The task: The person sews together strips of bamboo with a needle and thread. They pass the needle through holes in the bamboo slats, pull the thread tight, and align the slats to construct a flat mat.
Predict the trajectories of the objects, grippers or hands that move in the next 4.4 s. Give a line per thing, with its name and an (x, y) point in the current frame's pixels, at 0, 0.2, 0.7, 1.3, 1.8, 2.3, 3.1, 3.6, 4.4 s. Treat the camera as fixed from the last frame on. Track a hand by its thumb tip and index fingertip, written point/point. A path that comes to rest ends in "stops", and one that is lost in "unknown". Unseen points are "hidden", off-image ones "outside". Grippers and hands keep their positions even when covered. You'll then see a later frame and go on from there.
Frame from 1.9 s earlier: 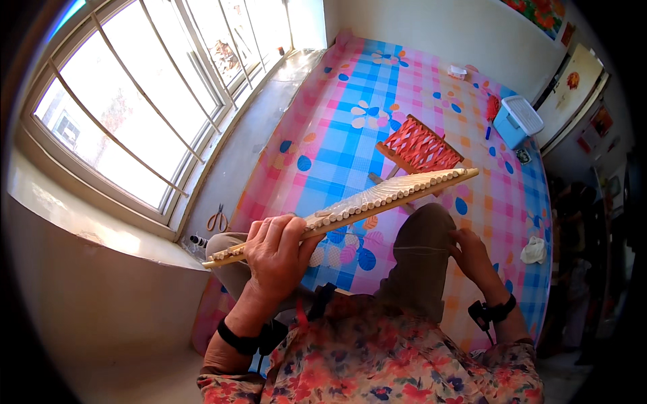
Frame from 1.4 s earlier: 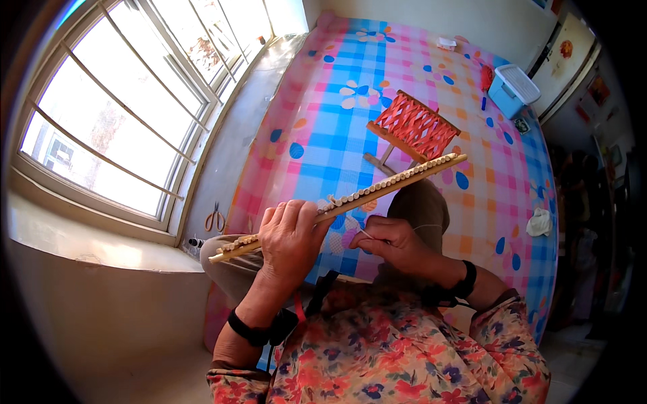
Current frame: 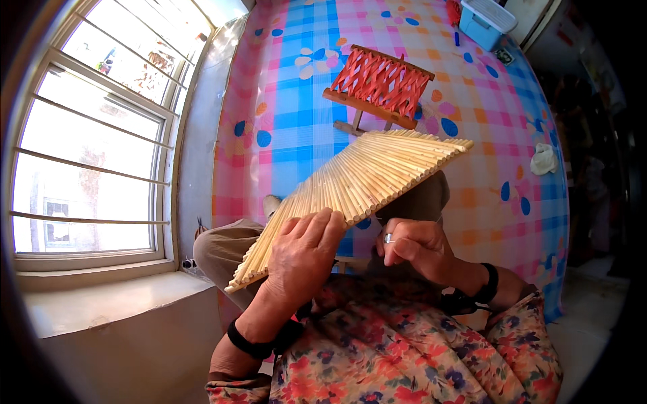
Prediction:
bamboo slat mat: (349, 182) (347, 189) (343, 195) (346, 186) (353, 174) (338, 158) (342, 149) (339, 140) (335, 135)
needle with white thread: (378, 240) (388, 258) (380, 265) (369, 254) (413, 210) (449, 201) (503, 123) (331, 146) (326, 141)
left hand: (338, 236)/(339, 215) (344, 257)/(347, 235) (341, 256)/(337, 238) (335, 246)/(337, 225) (323, 208)/(320, 194) (308, 162)/(306, 145) (311, 157)/(311, 141) (306, 151)/(302, 134) (304, 146)/(300, 128)
right hand: (396, 242)/(393, 264) (401, 268)/(399, 284) (385, 276)/(387, 286) (375, 265)/(377, 275) (439, 214)/(433, 226) (510, 228)/(506, 230) (570, 118)/(568, 102) (329, 158)/(325, 145) (330, 156)/(322, 141)

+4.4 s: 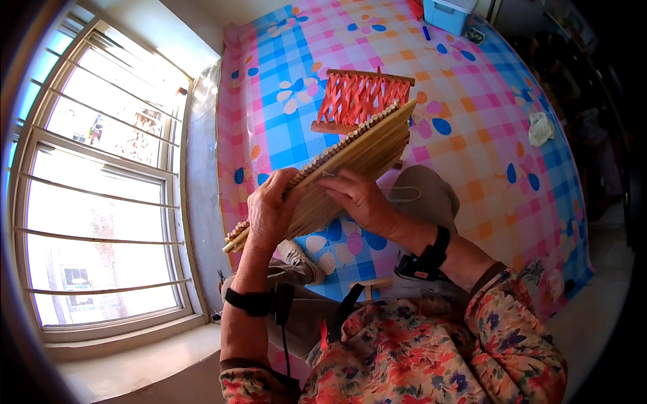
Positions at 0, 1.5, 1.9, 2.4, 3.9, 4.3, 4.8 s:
bamboo slat mat: (329, 172) (321, 188) (358, 198) (370, 201) (357, 202) (354, 212) (353, 217)
needle with white thread: (321, 180) (326, 186) (354, 216) (375, 234) (369, 231) (386, 247) (394, 253)
left hand: (302, 190)/(294, 173) (305, 194)/(300, 180) (344, 222)/(339, 210) (354, 234)/(352, 221) (355, 235)/(353, 222) (361, 263)/(360, 233) (359, 277)/(357, 252)
right hand: (328, 194)/(318, 181) (332, 197)/(322, 186) (360, 223)/(354, 215) (389, 244)/(383, 239) (372, 235)/(365, 227) (393, 250)/(384, 244) (398, 255)/(389, 249)

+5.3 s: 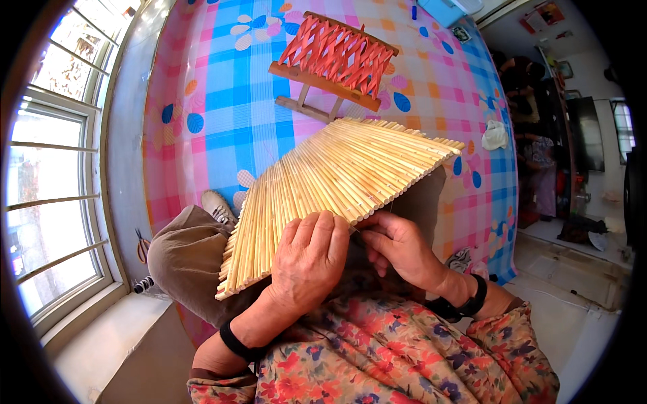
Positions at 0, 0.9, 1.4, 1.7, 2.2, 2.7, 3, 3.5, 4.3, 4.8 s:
bamboo slat mat: (329, 182) (324, 179) (291, 203) (270, 227) (239, 232) (245, 234) (237, 240) (241, 234) (221, 225) (223, 229)
needle with white thread: (358, 230) (355, 233) (319, 232) (298, 230) (266, 228) (254, 150) (337, 95) (310, 159) (236, 241) (216, 204)
left hand: (337, 242)/(340, 215) (331, 236)/(337, 207) (273, 212)/(276, 199) (256, 237)/(255, 227) (260, 264)/(263, 257) (242, 264)/(241, 259) (239, 259)/(235, 255) (244, 260)/(239, 251) (236, 273)/(231, 267) (230, 277)/(233, 274)
right hand: (365, 231)/(351, 221) (353, 208)/(340, 209) (387, 247)/(379, 236) (319, 208)/(323, 213) (258, 232)/(278, 241) (265, 71)/(262, 88) outside (305, 115)/(291, 102) (237, 233)/(236, 235) (210, 184)/(198, 189)

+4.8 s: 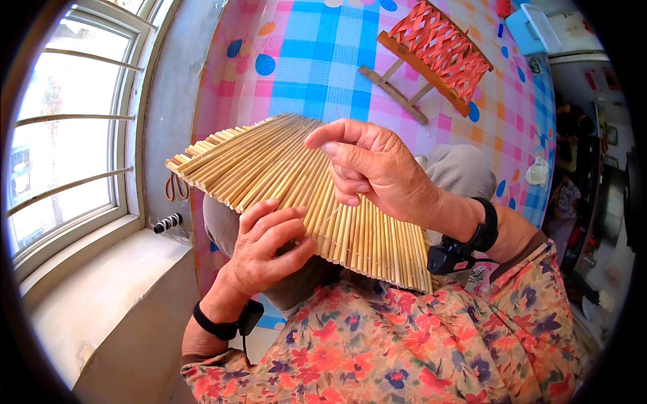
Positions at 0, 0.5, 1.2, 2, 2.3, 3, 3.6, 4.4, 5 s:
bamboo slat mat: (308, 192) (310, 189) (312, 174) (305, 177) (303, 167) (301, 171) (290, 166) (284, 180) (289, 191)
needle with white thread: (326, 167) (357, 179) (472, 140) (366, 137) (314, 224) (307, 224) (298, 219) (321, 200) (324, 192)
left hand: (300, 246)/(311, 245) (295, 240)/(306, 240) (290, 230)/(302, 224) (291, 234)/(302, 235) (292, 236)/(303, 237) (291, 239)/(303, 241) (294, 238)/(304, 240) (296, 234)/(308, 224) (297, 208)/(293, 201)
right hand: (328, 142)/(304, 143) (374, 158)/(359, 152) (529, 123)/(529, 125) (414, 99)/(398, 65) (332, 223)/(321, 216) (330, 226)/(313, 224) (326, 222)/(327, 219) (353, 196)/(335, 197) (358, 189)/(332, 194)

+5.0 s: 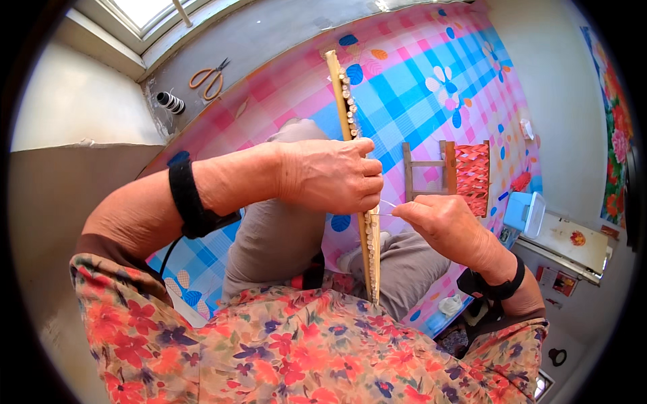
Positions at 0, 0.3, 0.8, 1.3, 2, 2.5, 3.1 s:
bamboo slat mat: (362, 182) (366, 178) (365, 173) (368, 173) (419, 188) (462, 232) (462, 244)
needle with white thread: (388, 204) (401, 201) (398, 202) (396, 204) hidden hidden hidden
left hand: (355, 199)/(357, 191) (364, 200)/(367, 193) (363, 203)/(363, 196) (365, 204)/(364, 198) (453, 188)/(466, 180) (500, 209)/(513, 193) (496, 218)/(511, 197)
right hand: (414, 220)/(399, 210) (423, 222)/(405, 212) (420, 223)/(402, 210) (406, 226)/(390, 215) (492, 220)/(490, 195) (521, 281)/(536, 270) (521, 282)/(535, 271)

